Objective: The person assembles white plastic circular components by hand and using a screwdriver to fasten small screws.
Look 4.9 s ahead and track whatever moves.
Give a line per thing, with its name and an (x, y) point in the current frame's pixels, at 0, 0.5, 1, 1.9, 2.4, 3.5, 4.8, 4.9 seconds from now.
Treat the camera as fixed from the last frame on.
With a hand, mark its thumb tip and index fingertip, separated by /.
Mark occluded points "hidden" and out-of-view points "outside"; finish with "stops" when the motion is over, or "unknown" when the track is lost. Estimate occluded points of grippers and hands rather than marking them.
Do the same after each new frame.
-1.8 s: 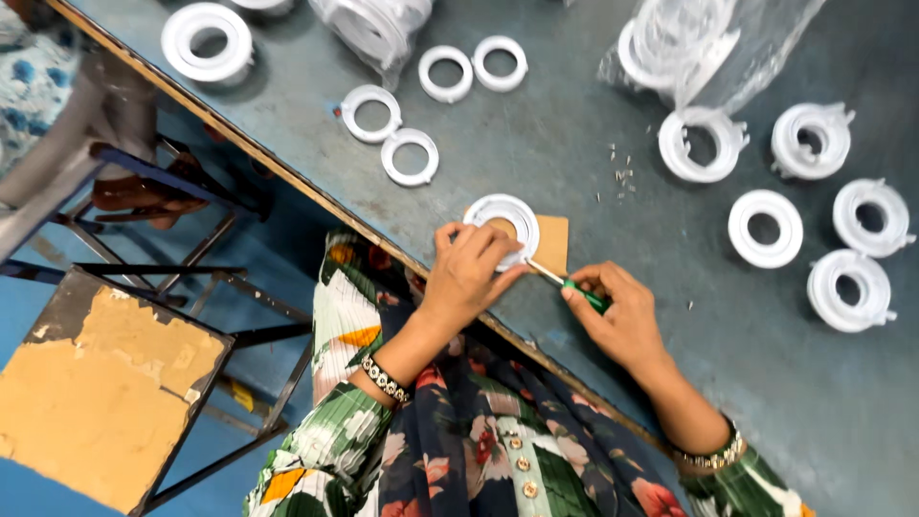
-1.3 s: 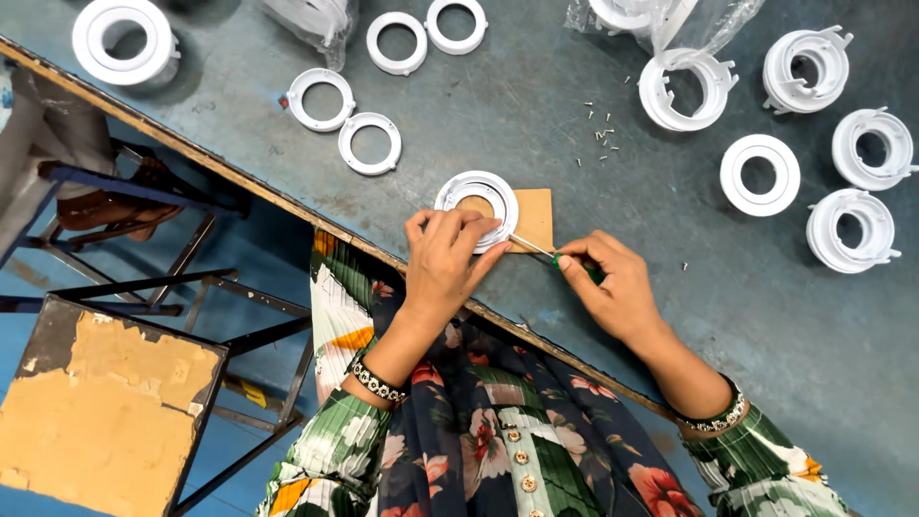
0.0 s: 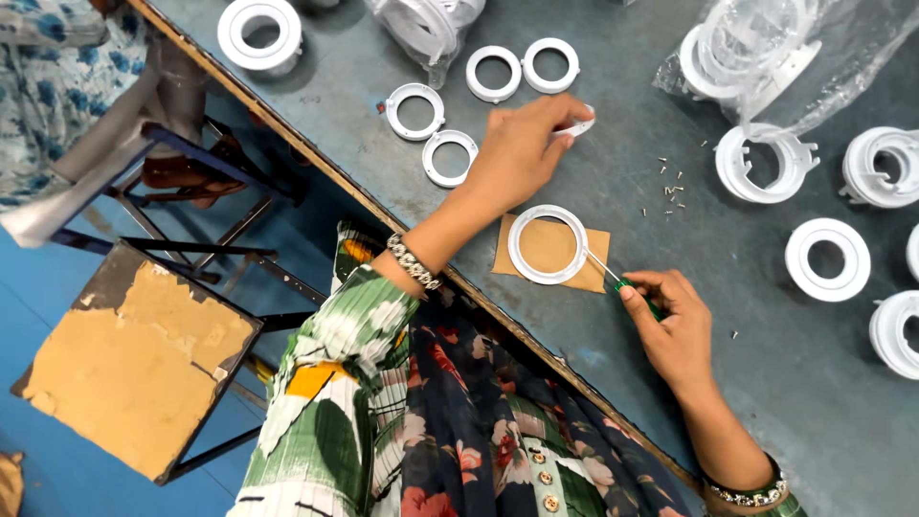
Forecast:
green-handled screwdriver: (620, 284) (631, 280) (643, 283) (641, 299) (640, 299) (644, 272) (638, 269) (636, 270)
small white inner ring: (570, 126) (514, 113) stops
small white inner ring: (451, 158) (451, 158) (451, 158) (451, 158) (451, 158) (502, 187) (525, 230) (524, 230)
left hand: (568, 141)/(584, 116) (599, 240)/(618, 212) (561, 184)/(575, 169) (532, 110)/(540, 95) (498, 209)/(512, 147) (468, 180)/(483, 175) (483, 216)/(509, 216) (484, 217)/(510, 215)
right hand: (624, 290)/(629, 276) (646, 279)/(634, 275) (661, 281)/(644, 277) (659, 302)/(641, 297) (659, 298)/(639, 294) (654, 283)/(646, 269) (647, 280)/(642, 265) (646, 281)/(641, 265)

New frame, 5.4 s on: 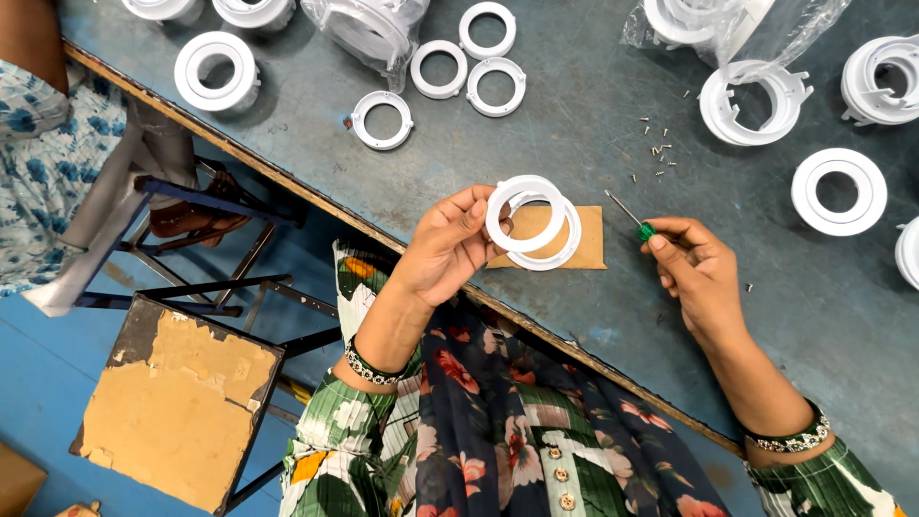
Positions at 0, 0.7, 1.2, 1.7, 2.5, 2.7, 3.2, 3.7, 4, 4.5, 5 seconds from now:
green-handled screwdriver: (643, 230) (640, 234) (640, 237) (637, 238) (598, 252) (598, 253) (604, 254) (686, 249) (674, 244) (664, 251) (646, 261)
small white inner ring: (526, 213) (536, 231) (535, 233) stops
small metal screw: hidden hidden hidden hidden hidden hidden hidden (660, 192) (650, 194) (616, 196) (593, 229)
left hand: (477, 204)/(503, 199) (529, 270)/(545, 256) (523, 266)/(544, 254) (525, 263)/(544, 254) (530, 270)/(547, 254) (531, 271)/(547, 256) (541, 264)/(554, 249) (623, 205)/(630, 196) (633, 192)/(633, 186) (615, 198)/(626, 190) (576, 219)/(594, 222)
right hand: (655, 240)/(649, 226) (650, 244)/(645, 229) (651, 247)/(645, 231) (647, 248)/(642, 233) (573, 259)/(574, 239) (574, 260)/(574, 240) (585, 263)/(583, 243) (696, 258)/(671, 240) (683, 254)/(663, 237) (666, 266)/(671, 238) (647, 271)/(663, 262)

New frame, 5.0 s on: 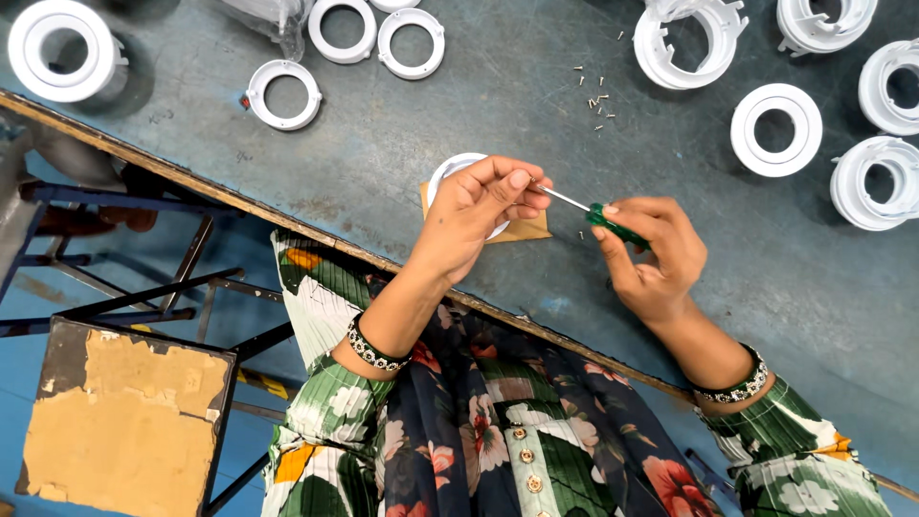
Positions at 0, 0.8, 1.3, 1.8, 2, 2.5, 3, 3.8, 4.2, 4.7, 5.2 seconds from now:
green-handled screwdriver: (596, 214) (588, 216) (588, 212) (566, 248) (564, 250) (563, 247) (567, 254) (569, 255) (573, 236) (605, 190) (619, 188)
large white outer ring: (468, 195) (468, 195) (477, 195) (474, 201) (475, 200) (472, 204) (477, 205) (476, 203) (477, 204) (498, 216) (490, 191)
small white inner ring: (468, 195) (468, 195) (477, 196) (471, 200) (471, 199) (471, 203) (476, 205) (475, 203) (476, 204) (498, 216) (490, 191)
small metal screw: (537, 185) (538, 195) (532, 188) (511, 222) (509, 222) (510, 226) (517, 227) (519, 226) hidden hidden hidden
left hand: (518, 175)/(538, 175) (530, 198)/(533, 184) (499, 234)/(495, 215) (490, 230)/(480, 211) (490, 231)/(480, 212) (495, 234)/(482, 216) (507, 245)/(493, 216) (506, 241)/(493, 214) (506, 243)/(493, 216) (459, 235)/(458, 200) (479, 232)/(495, 219)
right hand: (597, 224)/(613, 214) (591, 226)/(603, 210) (593, 225)/(600, 202) (573, 258)/(578, 239) (572, 259)/(577, 242) (571, 252)/(567, 235) (565, 258)/(578, 247) (555, 256)/(576, 243) (577, 231)/(578, 226) (599, 201)/(605, 188) (612, 200)/(619, 183)

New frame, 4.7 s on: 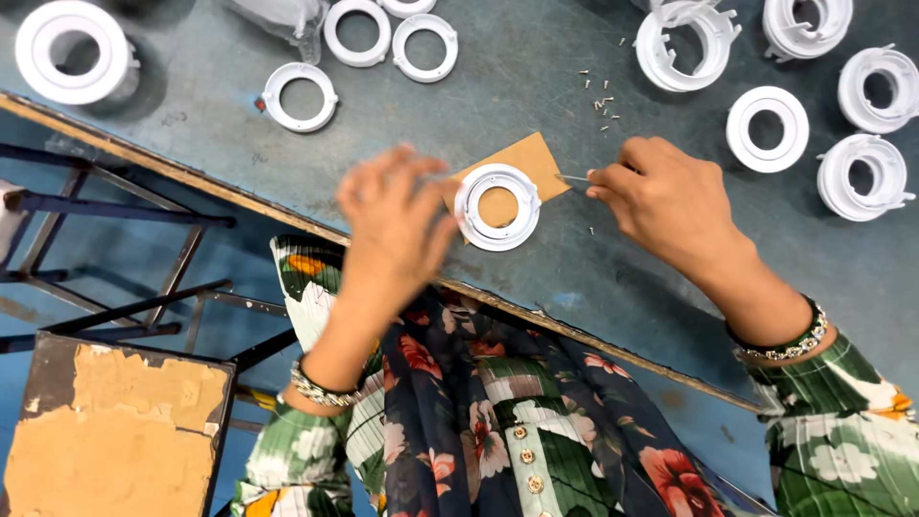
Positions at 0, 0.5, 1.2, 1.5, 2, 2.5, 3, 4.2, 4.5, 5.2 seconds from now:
green-handled screwdriver: (597, 182) (612, 180) (618, 191) (647, 180) (640, 186) (605, 224) (599, 224) (583, 225) (578, 225) (574, 230)
large white outer ring: (497, 207) (485, 184) (489, 166) (492, 173) stops
small white inner ring: (497, 207) (485, 184) (489, 167) (491, 174) stops
small metal screw: (592, 230) (592, 230) (592, 230) (594, 225) (579, 205) (548, 199) (544, 203) (536, 198) (532, 196) (527, 200)
left hand: (458, 225)/(458, 190) (475, 224)/(491, 211) (505, 205)/(515, 185) (571, 230)/(583, 218) (565, 219)/(572, 205) (526, 199)/(541, 194) (527, 201)/(536, 195) (518, 206)/(514, 183) stops
right hand: (592, 193)/(598, 180) (605, 192)/(611, 175) (615, 196)/(622, 181) (645, 186)/(650, 165) (649, 195)/(649, 177) (607, 230)/(620, 218) (598, 229)/(605, 226) (589, 236)/(593, 217) (582, 237)/(588, 218) (580, 240)/(583, 221)

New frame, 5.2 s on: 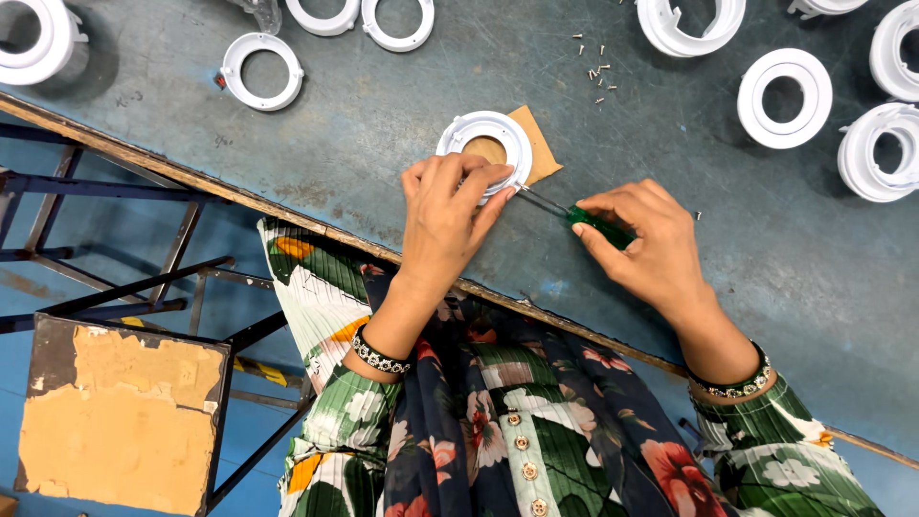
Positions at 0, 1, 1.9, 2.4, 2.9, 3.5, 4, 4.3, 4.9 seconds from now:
green-handled screwdriver: (574, 217) (583, 227) (584, 218) (589, 218) (574, 221) (580, 255) (610, 268) (613, 270) (589, 301)
large white outer ring: (485, 155) (496, 165) (492, 164) (494, 166) (484, 173) (484, 204) (513, 208) (522, 201) (519, 225)
small white inner ring: (485, 157) (496, 167) (493, 166) (495, 168) (484, 174) (484, 204) (512, 207) (520, 201) (518, 224)
small metal screw: (521, 187) (532, 199) (543, 202) (540, 201) (524, 205) (527, 233) (560, 247) (564, 244) (539, 273)
left hand: (510, 195)/(506, 169) (519, 208)/(513, 183) (515, 205)/(505, 173) (519, 207)/(508, 179) (511, 211)/(503, 190) (519, 239)/(511, 221) (549, 250)/(548, 233) (558, 249)/(559, 229) (536, 280)/(536, 258)
right hand: (581, 228)/(584, 208) (569, 237)/(595, 213) (594, 205)/(588, 200) (573, 227)/(600, 208) (570, 225)/(582, 215) (570, 267)/(582, 245) (600, 278)/(610, 262) (603, 280)/(613, 264) (579, 311)/(590, 290)

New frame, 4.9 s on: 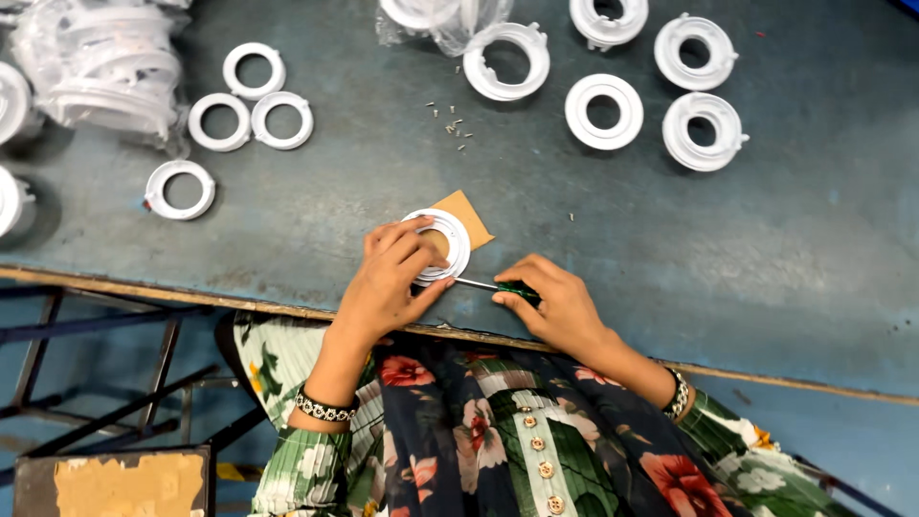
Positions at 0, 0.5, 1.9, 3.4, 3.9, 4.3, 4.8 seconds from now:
left hand: (449, 283)/(440, 264) (453, 276)/(448, 255) (451, 265)/(442, 244) (445, 274)/(431, 256) stops
right hand: (496, 299)/(501, 279) (499, 295)/(505, 275) (506, 278)/(508, 264) (494, 297)/(508, 279) stops

